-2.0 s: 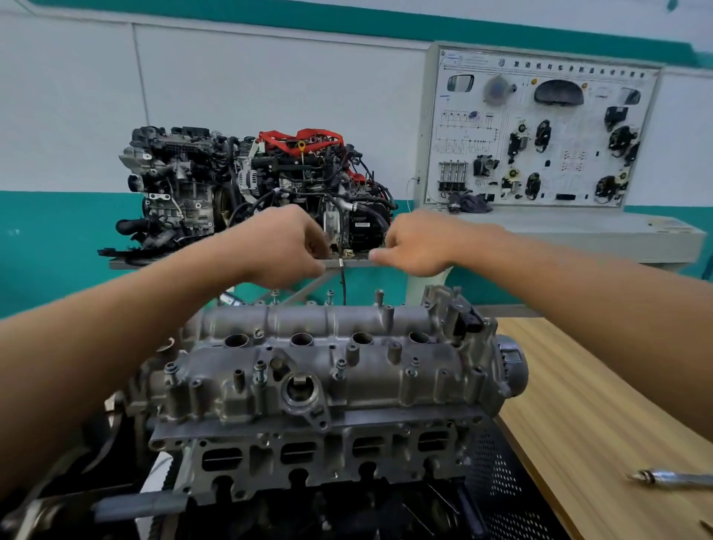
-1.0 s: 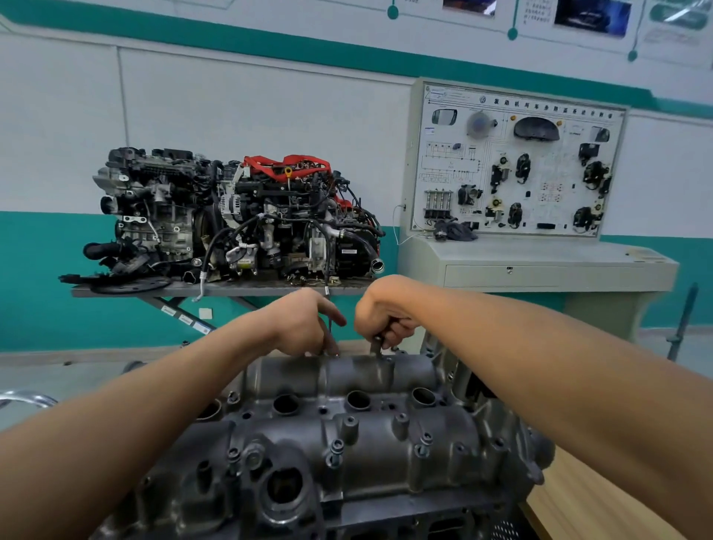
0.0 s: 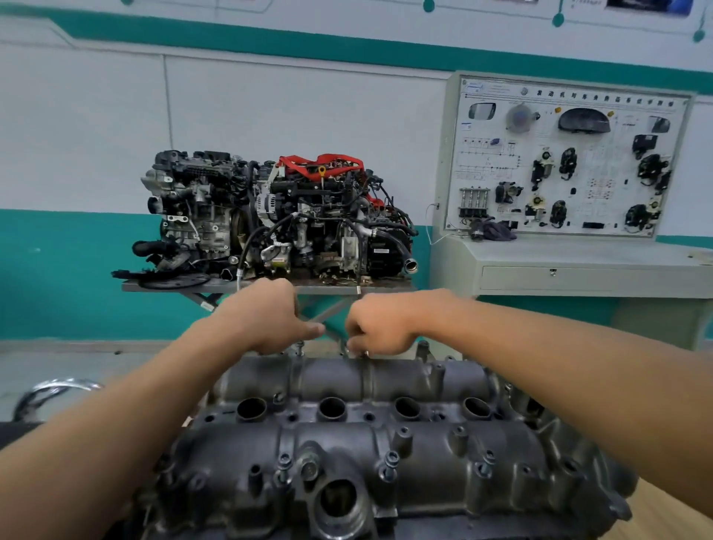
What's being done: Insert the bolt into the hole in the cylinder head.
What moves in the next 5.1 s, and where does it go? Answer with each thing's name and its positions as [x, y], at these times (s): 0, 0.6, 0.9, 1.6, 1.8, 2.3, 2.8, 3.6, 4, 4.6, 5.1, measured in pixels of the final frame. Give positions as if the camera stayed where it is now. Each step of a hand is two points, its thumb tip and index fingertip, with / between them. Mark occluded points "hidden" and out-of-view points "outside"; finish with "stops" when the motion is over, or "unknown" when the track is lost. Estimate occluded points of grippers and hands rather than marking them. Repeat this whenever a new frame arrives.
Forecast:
left hand: [326, 330]/[287, 330] [263, 325]/[237, 324] [236, 343]/[240, 336] [231, 340]/[230, 318] [229, 341]/[231, 317] [232, 338]/[233, 321] [211, 509]/[194, 466] [163, 478]/[197, 429] [126, 475]/[191, 427] [167, 475]/[192, 441] [172, 480]/[179, 464]
right hand: [349, 344]/[366, 346] [291, 347]/[302, 342] [267, 330]/[309, 351] [284, 310]/[315, 345] [299, 297]/[312, 341] [351, 343]/[376, 351] [319, 330]/[366, 339] [252, 513]/[279, 455] outside/[244, 459] [262, 482]/[282, 468] [275, 438]/[301, 447]

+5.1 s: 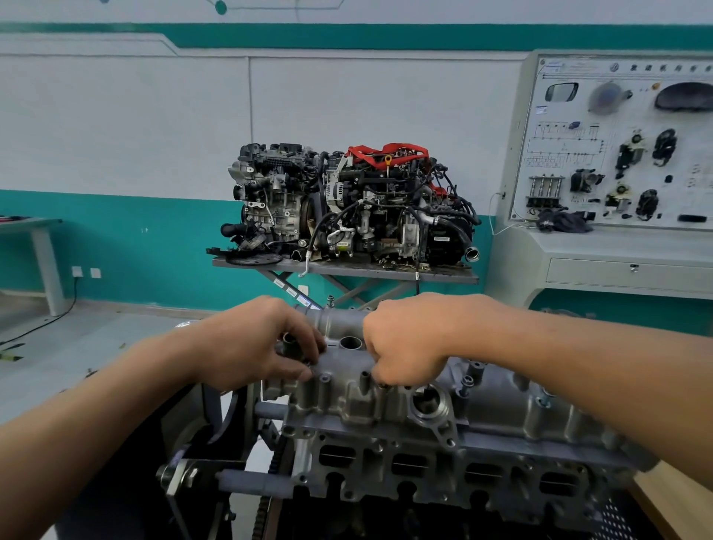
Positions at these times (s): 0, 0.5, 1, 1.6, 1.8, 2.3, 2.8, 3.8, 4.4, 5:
steel bolt: hidden hidden hidden outside outside outside outside [475, 321] [448, 355] [447, 354]
steel bolt: hidden hidden hidden hidden hidden hidden outside [513, 315] [507, 341] [502, 363]
left hand: [312, 375]/[316, 366] [313, 374]/[324, 359] [687, 384]/[679, 383] outside outside outside outside [485, 301]/[478, 306] [459, 340]/[454, 339] [448, 346]/[452, 341]
right hand: [381, 358]/[404, 361] [362, 343]/[407, 354] [675, 338]/outside outside unknown

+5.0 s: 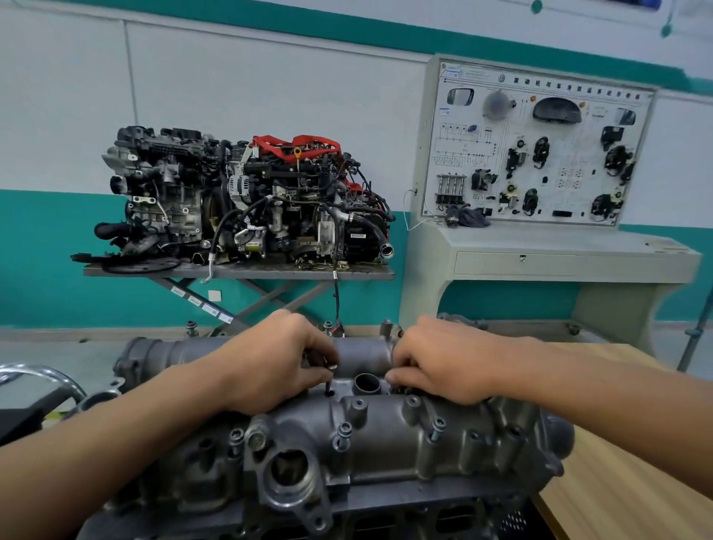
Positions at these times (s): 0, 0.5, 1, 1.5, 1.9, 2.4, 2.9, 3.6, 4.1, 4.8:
steel bolt: hidden hidden hidden hidden hidden hidden hidden [221, 339] [186, 359] [138, 387]
steel bolt: hidden hidden hidden hidden hidden hidden hidden [232, 331] [231, 354] [229, 384]
left hand: [334, 373]/[339, 366] [349, 386]/[351, 372] [347, 391]/[333, 386] [349, 388]/[335, 386] [349, 386]/[341, 381] [343, 388]/[337, 381] [346, 383]/[351, 381] [241, 260]/[267, 318] [209, 261]/[250, 308] [182, 352]/[189, 351]
right hand: [385, 371]/[415, 380] [429, 370]/[403, 381] [403, 384]/[389, 383] [402, 380]/[394, 383] [398, 380]/[398, 384] [394, 384]/[398, 385] [393, 384]/[421, 386] [229, 333]/[236, 328] [198, 329]/[196, 320] [234, 368]/[230, 358]

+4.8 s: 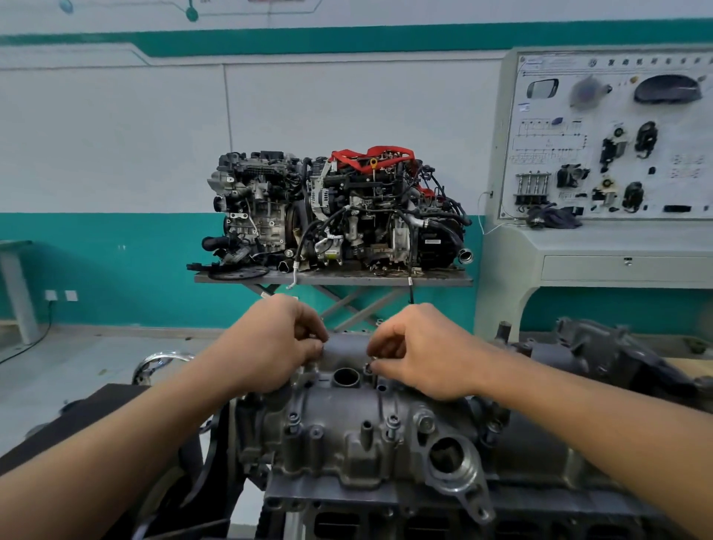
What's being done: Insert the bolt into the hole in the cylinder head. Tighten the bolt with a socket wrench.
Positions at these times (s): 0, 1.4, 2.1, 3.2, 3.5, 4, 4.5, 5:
steel bolt: [300, 372] [312, 381] hidden [310, 382] hidden hidden hidden hidden
steel bolt: [370, 375] [387, 383] [372, 376] [383, 386] hidden hidden hidden hidden
left hand: [322, 344]/[329, 344] [310, 371]/[319, 368] [326, 376]/[299, 369] [394, 310]/[410, 316] outside outside outside outside
right hand: [368, 361]/[362, 353] [356, 359]/[404, 370] [374, 373]/[402, 375] [392, 285]/[436, 321] outside outside outside outside

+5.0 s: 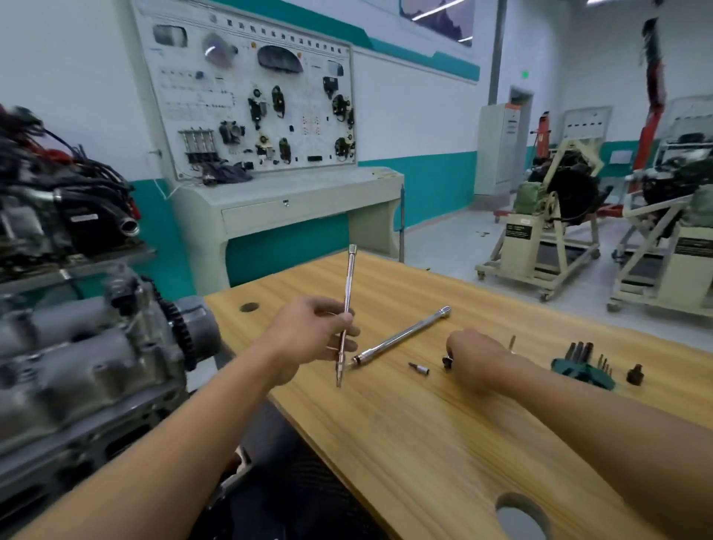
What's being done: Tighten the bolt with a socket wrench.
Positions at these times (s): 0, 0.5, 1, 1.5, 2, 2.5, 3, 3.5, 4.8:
slim socket extension with bit: [345, 316] [58, 170] [10, 257] [27, 265] [18, 268] [22, 271] [22, 270] [27, 271] [20, 271]
left hand: [349, 317]/[351, 316] [37, 188]/[52, 197] outside [17, 282]/outside [11, 286]/outside [26, 299]/[12, 304] [29, 285]/[25, 287] [31, 289]/[31, 295] [30, 300]/[29, 303]
right hand: [455, 359]/[454, 359] outside/[10, 159] outside outside outside outside outside outside outside

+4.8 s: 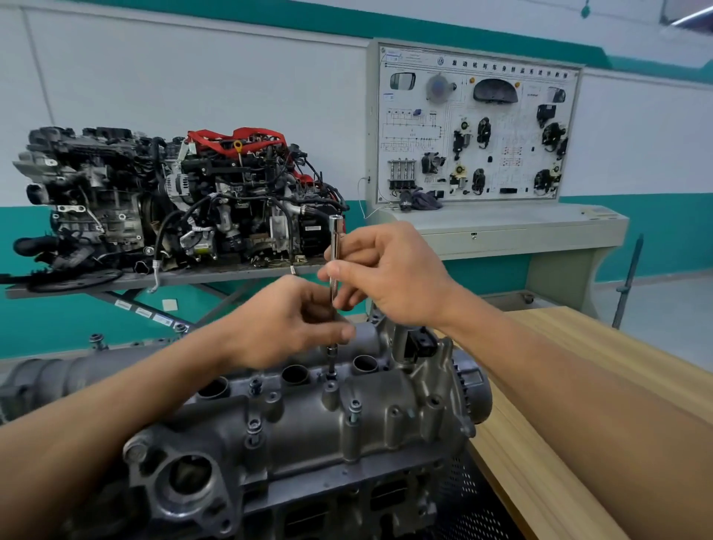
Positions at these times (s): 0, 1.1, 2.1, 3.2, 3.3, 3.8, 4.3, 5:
slim socket extension with bit: [333, 291] [327, 291] [327, 293] [330, 293] [334, 294] [319, 294] [326, 294] [335, 295]
left hand: [359, 330]/[349, 328] [342, 323]/[340, 331] [341, 326]/[353, 321] [341, 321]/[341, 325] [338, 326]/[341, 325] [338, 324]/[330, 332] [344, 341]/[327, 341] [339, 332]/[342, 336]
right hand: [331, 268]/[334, 275] [313, 249]/[308, 257] [314, 265]/[324, 272] [321, 261]/[318, 267] [325, 266]/[323, 275] [312, 270]/[312, 278] [305, 278]/[319, 289] [324, 270]/[340, 292]

